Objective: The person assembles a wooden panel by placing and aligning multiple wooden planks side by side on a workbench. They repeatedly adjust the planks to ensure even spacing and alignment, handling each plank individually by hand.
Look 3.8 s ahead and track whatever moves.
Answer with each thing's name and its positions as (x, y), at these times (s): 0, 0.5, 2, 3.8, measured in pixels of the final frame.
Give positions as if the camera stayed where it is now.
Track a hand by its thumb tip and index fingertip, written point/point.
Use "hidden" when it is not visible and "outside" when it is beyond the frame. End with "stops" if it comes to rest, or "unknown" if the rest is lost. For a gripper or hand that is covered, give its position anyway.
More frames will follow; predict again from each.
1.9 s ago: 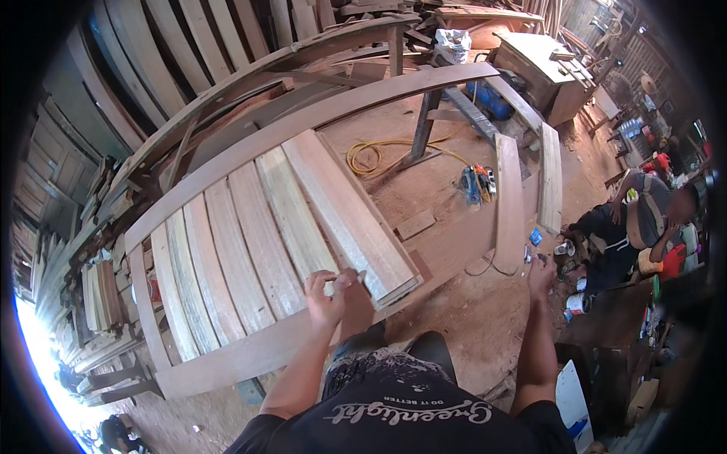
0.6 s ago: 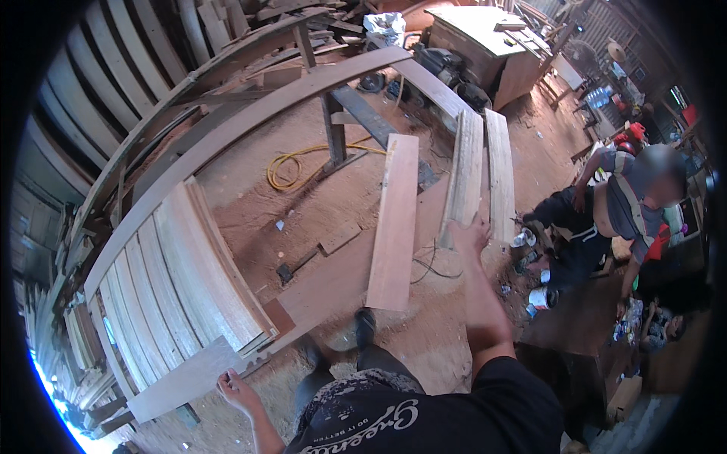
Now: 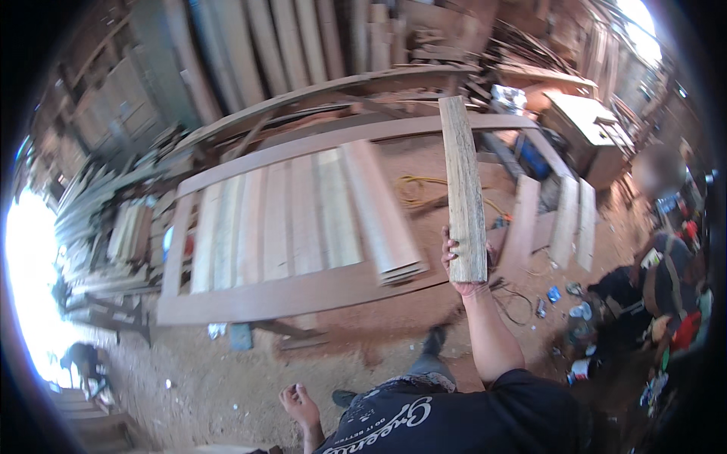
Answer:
narrow pale plank with grey streaks: (463, 190) (235, 267) (204, 243) (204, 240)
left hand: (297, 386)/(297, 388) (251, 424)/(253, 425) (178, 293)/(182, 289) (201, 290)/(204, 280)
right hand: (492, 242)/(456, 222) (246, 303)/(258, 279) (206, 275)/(219, 263) (200, 277)/(208, 264)

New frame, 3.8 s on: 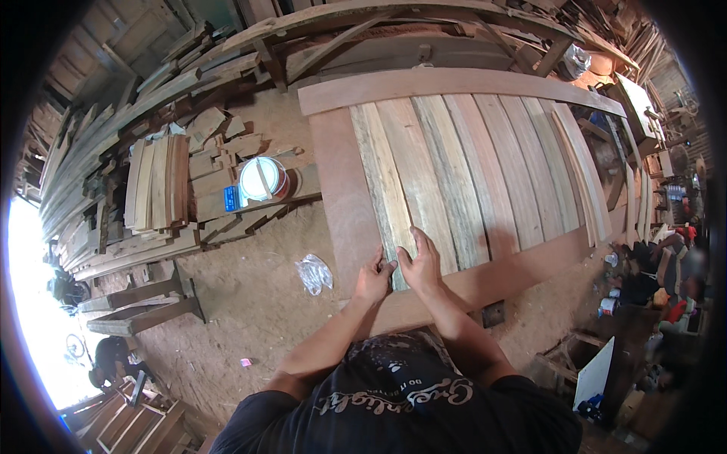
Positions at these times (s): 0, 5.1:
narrow pale plank with grey streaks: (382, 187) (389, 210)
right hand: (399, 248)/(414, 228) (421, 294)/(410, 284)

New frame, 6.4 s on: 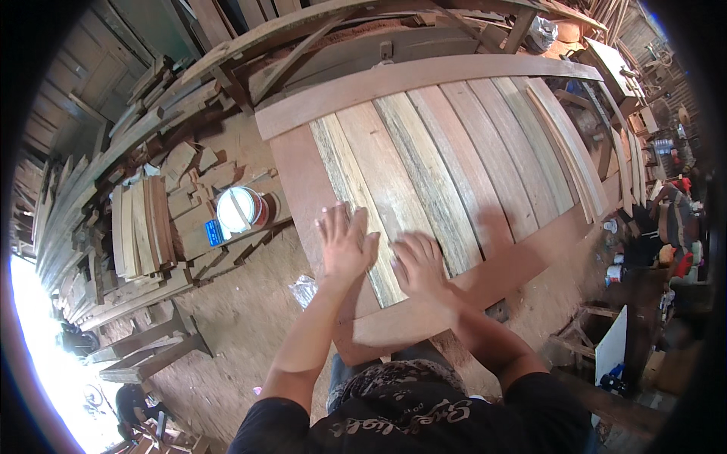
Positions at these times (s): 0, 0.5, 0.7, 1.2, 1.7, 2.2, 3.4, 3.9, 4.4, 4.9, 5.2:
left hand: (368, 231)/(354, 207) (388, 230)/(376, 204) stops
right hand: (395, 261)/(393, 242) (382, 202)/(386, 172) (372, 188)/(377, 160) (322, 178)/(321, 149) (329, 173)/(337, 142) (363, 159)/(376, 130) (357, 166)/(367, 134) (355, 170)/(367, 141) (436, 302)/(449, 275) (445, 396)/(455, 390) (447, 396)/(452, 394)

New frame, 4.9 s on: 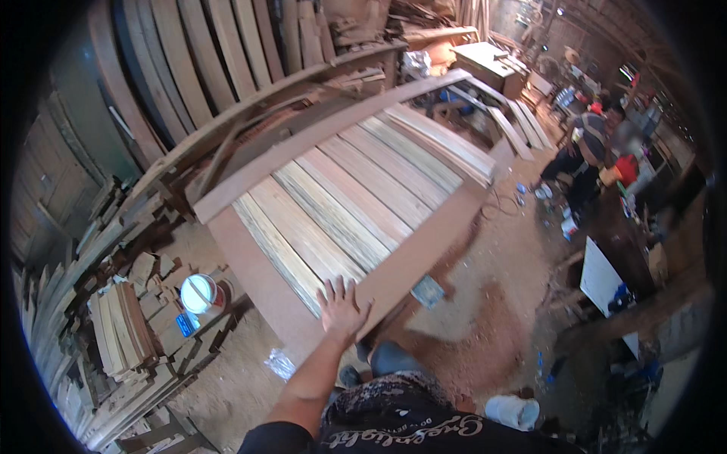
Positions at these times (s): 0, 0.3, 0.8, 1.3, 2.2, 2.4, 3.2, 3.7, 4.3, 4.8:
left hand: (372, 300)/(352, 279) (376, 299)/(355, 278) (403, 268)/(376, 250) (411, 257)/(382, 247) (417, 260)/(389, 248) stops
right hand: (447, 405)/(455, 396) (453, 407)/(459, 404) (470, 356)/(472, 355) (461, 267)/(458, 265) (379, 249)/(366, 227) (371, 247)/(359, 225) (340, 217)/(329, 198) (319, 205)/(309, 187) (319, 200)/(311, 182) (365, 198)/(358, 181)

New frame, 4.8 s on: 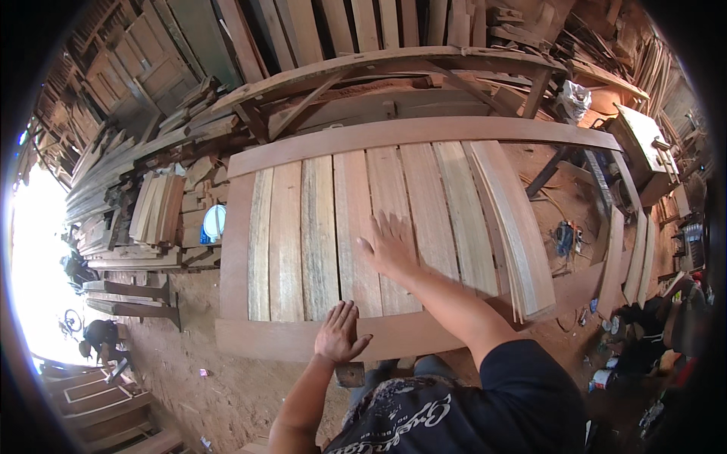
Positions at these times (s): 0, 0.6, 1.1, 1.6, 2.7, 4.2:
left hand: (369, 337)/(353, 308) (409, 321)/(390, 289) (407, 326)/(389, 297) (406, 325)/(388, 297) (404, 317)/(388, 288) (504, 273)/(477, 258)
right hand: (363, 242)/(375, 215) (374, 268)/(382, 237) (364, 261)/(373, 231) (382, 203)/(396, 180) (449, 330)/(465, 311) (549, 297)/(553, 286)

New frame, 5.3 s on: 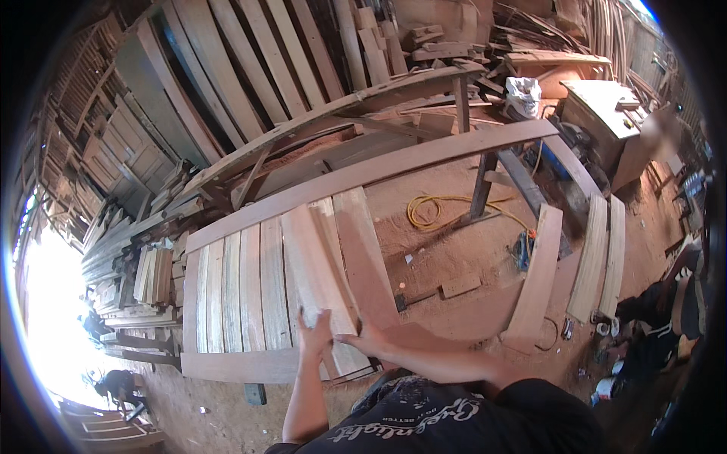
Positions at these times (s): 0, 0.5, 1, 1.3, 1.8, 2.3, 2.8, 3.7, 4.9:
stack of pinkish wooden planks: (321, 289) (298, 301) (298, 309) stops
wide pinkish plank: (537, 278) (537, 278) (537, 278) (531, 278) (468, 253) (388, 291) (365, 309) (324, 295) (392, 230)
bunch of pale greyish planks: (591, 259) (591, 259) (591, 259) (591, 259) (592, 248) (607, 235) (602, 252) (351, 268) (343, 275)
left hand: (321, 312)/(302, 314) (293, 326)/(272, 319) (326, 306)/(297, 288) (472, 315)/(455, 295) (465, 301)/(450, 318) (398, 331)/(395, 345) (379, 343)/(380, 346) (338, 349)/(341, 346) (397, 275)/(397, 273)
right hand: (330, 338)/(347, 307) (307, 360)/(321, 341) (511, 321)/(532, 314) (519, 319)/(521, 323) (557, 301)/(583, 285) (586, 296)/(610, 282) (603, 286)/(605, 289) (373, 309)/(380, 308) (412, 274)/(417, 265)

